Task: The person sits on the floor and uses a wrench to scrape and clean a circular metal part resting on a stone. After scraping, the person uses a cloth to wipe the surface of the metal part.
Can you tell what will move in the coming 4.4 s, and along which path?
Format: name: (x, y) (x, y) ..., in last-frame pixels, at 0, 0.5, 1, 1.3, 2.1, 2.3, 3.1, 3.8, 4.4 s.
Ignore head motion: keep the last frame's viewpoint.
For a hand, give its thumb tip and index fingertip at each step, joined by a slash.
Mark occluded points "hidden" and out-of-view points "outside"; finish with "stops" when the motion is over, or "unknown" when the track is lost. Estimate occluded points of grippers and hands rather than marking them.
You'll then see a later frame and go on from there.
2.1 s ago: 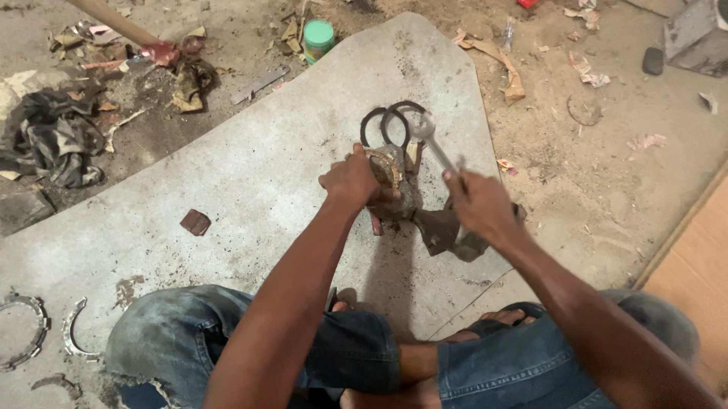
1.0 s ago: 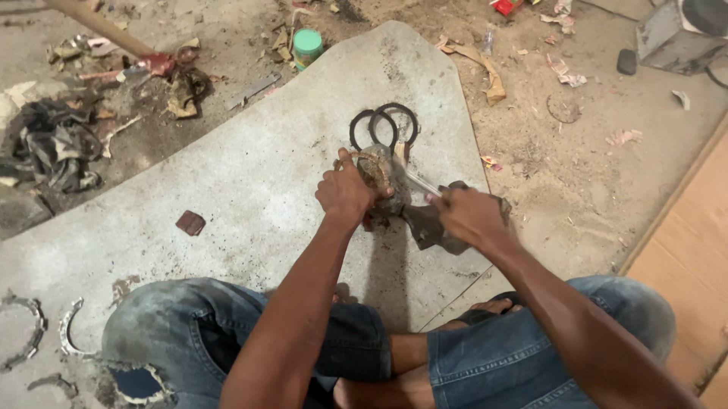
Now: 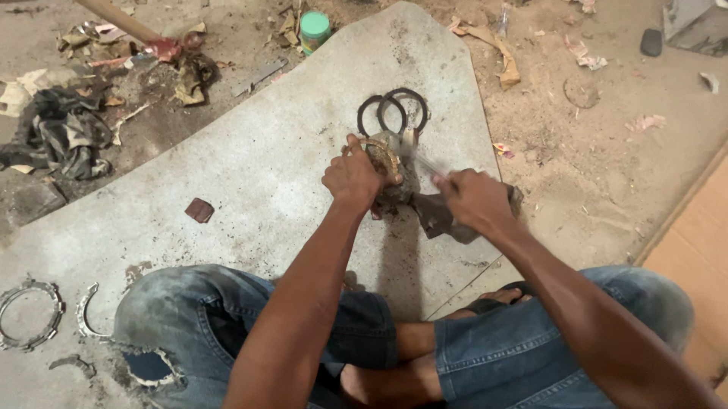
silver open-ended wrench: (436, 173) (439, 187) (442, 160) (441, 162) (430, 186) (456, 157) (447, 165) (439, 172) (439, 172)
folded beige and red-brown abrasive cloth: (409, 139) (409, 139) (409, 139) (409, 139) (409, 139) (409, 139) (406, 142) (393, 156) (390, 155)
left hand: (399, 180)/(349, 144) (399, 179)/(345, 136) (400, 180)/(347, 141) (401, 181)/(347, 140) (401, 180)/(348, 142) (395, 180)/(348, 143) (349, 147)/(355, 166) (361, 146)/(354, 161) (364, 148)/(353, 165)
right hand: (436, 176)/(451, 201) (432, 182)/(445, 199) (438, 172)/(450, 195) (433, 178)/(444, 199) (430, 190)/(448, 211) (451, 169)/(462, 184) (411, 148)/(426, 148) (391, 163)/(406, 171) (390, 167)/(403, 173)

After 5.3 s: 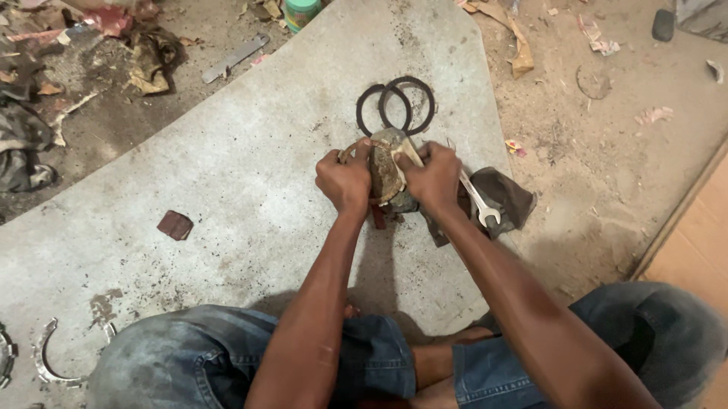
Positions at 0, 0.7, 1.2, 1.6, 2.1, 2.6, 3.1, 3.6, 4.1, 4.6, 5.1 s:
folded beige and red-brown abrasive cloth: (407, 156) (408, 170) (408, 160) (422, 161) (409, 158) (409, 172) (410, 162) (413, 161) (410, 155) (412, 163) (411, 153)
left hand: (367, 142)/(354, 157) (363, 142)/(354, 156) (359, 143)/(355, 161) (355, 144)/(353, 165) (396, 202)/(362, 135) (366, 188)/(360, 147) (379, 191)/(359, 149) (399, 184)/(345, 144) (380, 193)/(364, 132) (381, 186)/(361, 129) (372, 184)/(353, 134)

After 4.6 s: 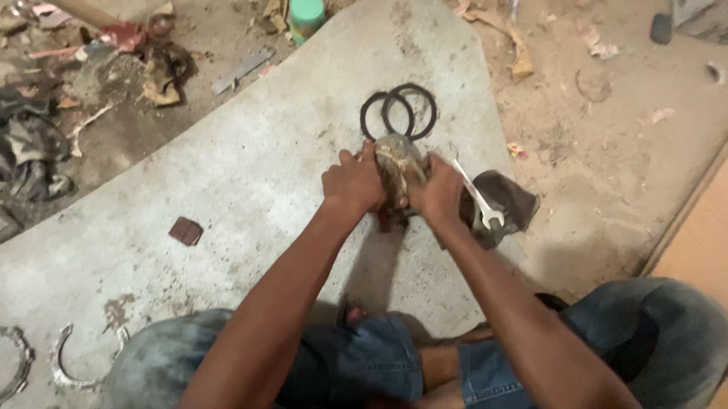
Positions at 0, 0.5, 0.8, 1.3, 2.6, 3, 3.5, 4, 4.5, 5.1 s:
rusty toothed metal ring: (381, 176) (382, 175) (381, 176) (382, 177) (390, 183) (386, 187) (397, 182) (396, 186) (396, 186) (403, 192)
folded beige and red-brown abrasive cloth: (414, 169) (413, 160) (413, 165) (417, 177) (429, 182) (417, 189) (422, 172) (394, 207) (394, 192) (404, 196)
left hand: (384, 193)/(364, 138) (376, 191)/(356, 144) (377, 194)/(355, 144) (372, 187)/(352, 141) (364, 155)/(368, 151) (347, 154)/(395, 148) (357, 154)/(395, 131) (364, 157)/(401, 143) (373, 155)/(407, 147) (371, 157)/(409, 148)
right hand: (406, 171)/(420, 177) (401, 161)/(416, 166) (403, 163)/(411, 169) (404, 170)/(414, 177) (420, 179)/(421, 181) (415, 191)/(418, 179) (421, 163)/(422, 151) (381, 204)/(386, 194) (380, 200)/(383, 194) (387, 193)/(391, 180)

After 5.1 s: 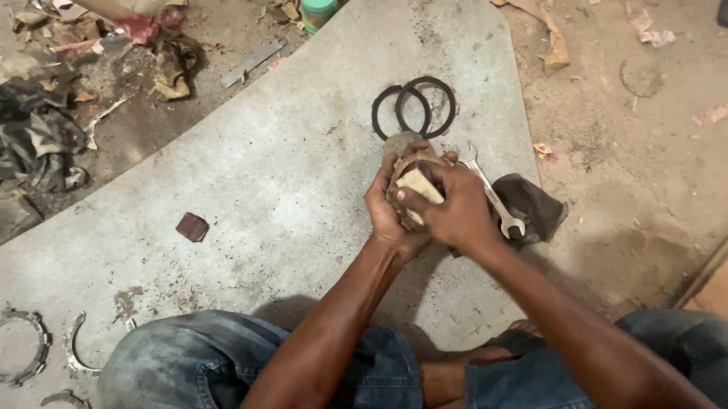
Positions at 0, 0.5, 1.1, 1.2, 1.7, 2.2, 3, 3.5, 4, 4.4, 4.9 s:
rusty toothed metal ring: (419, 189) (416, 179) (413, 180) (408, 176) (403, 179) (401, 178) (404, 180) (413, 181) (416, 185) (414, 187) (410, 186)
folded beige and red-brown abrasive cloth: (419, 193) (404, 200) (399, 211) (405, 198) (425, 171) (400, 189) (412, 175) (407, 196) (408, 202) (408, 213) (402, 217)
left hand: (386, 151)/(427, 142) (382, 148)/(432, 130) (380, 148)/(428, 137) (373, 149)/(415, 133) (361, 146)/(403, 136) (364, 149)/(412, 138) (370, 152)/(415, 141) (382, 153)/(427, 143) (390, 150)/(431, 142) (388, 149)/(425, 148) (387, 150)/(425, 148)
right hand: (400, 190)/(406, 176) (388, 195)/(406, 188) (391, 197)/(401, 188) (389, 203)/(391, 193) (430, 164)/(426, 157) (404, 220)/(396, 208) (422, 205)/(406, 198) (390, 200)/(401, 166) (395, 202)/(398, 191) (395, 204)/(400, 195) (393, 206)/(401, 200)

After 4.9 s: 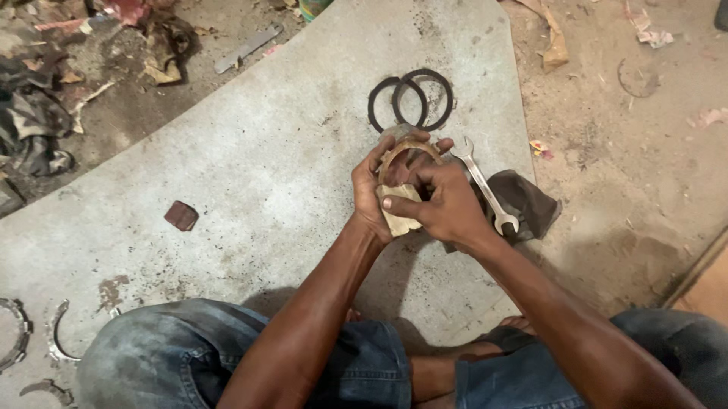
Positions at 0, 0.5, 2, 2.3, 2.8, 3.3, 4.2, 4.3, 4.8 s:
rusty toothed metal ring: (409, 177) (407, 180) (414, 174) (403, 175) (397, 174) (397, 170) (389, 165) stops
folded beige and red-brown abrasive cloth: (400, 209) (398, 199) (404, 199) (401, 211) (406, 210) (397, 206) (397, 204) (413, 201) (417, 206)
left hand: (387, 140)/(427, 139) (388, 139)/(427, 141) (372, 131)/(431, 125) (370, 130)/(422, 130) (366, 136)/(409, 133) (370, 138)/(407, 130) (355, 135)/(394, 120) stops
right hand: (392, 198)/(401, 192) (388, 200)/(403, 199) (391, 191)/(401, 178) (389, 206)/(395, 192) (395, 207)/(406, 195) (384, 208)/(390, 198) (410, 201)/(395, 192) stops

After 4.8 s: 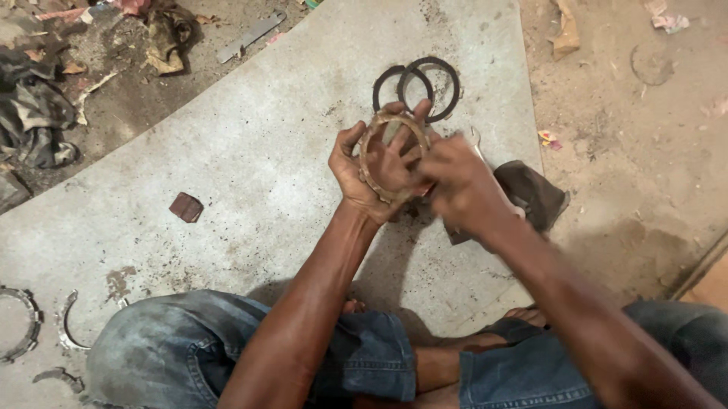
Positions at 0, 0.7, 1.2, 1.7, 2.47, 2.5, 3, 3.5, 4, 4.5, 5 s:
rusty toothed metal ring: (395, 157) (398, 159) (398, 157) (395, 158) (407, 159) (412, 163) (407, 160) (411, 161) (429, 178) stops
folded beige and red-brown abrasive cloth: (423, 195) (419, 199) (409, 211) (437, 175) (413, 198) (410, 199) (409, 193) (409, 203) (409, 197) (415, 180) (429, 176)
left hand: (356, 123)/(396, 107) (360, 121)/(404, 108) (361, 122)/(409, 108) (359, 122)/(405, 102) (376, 131)/(412, 109) (378, 132)/(415, 113) (369, 129)/(400, 120) (376, 126)/(414, 119) (391, 132)/(432, 130) (396, 135)/(436, 125) (399, 132)/(444, 115)
right hand: (419, 185)/(401, 188) (417, 187)/(413, 198) (416, 186)/(411, 201) (439, 172)/(431, 171) (398, 195)/(402, 185) (396, 195)/(401, 186) (399, 191)/(398, 177) (393, 191)/(411, 184) (400, 171)/(409, 182) (411, 155)/(421, 175) (426, 151)/(426, 159)

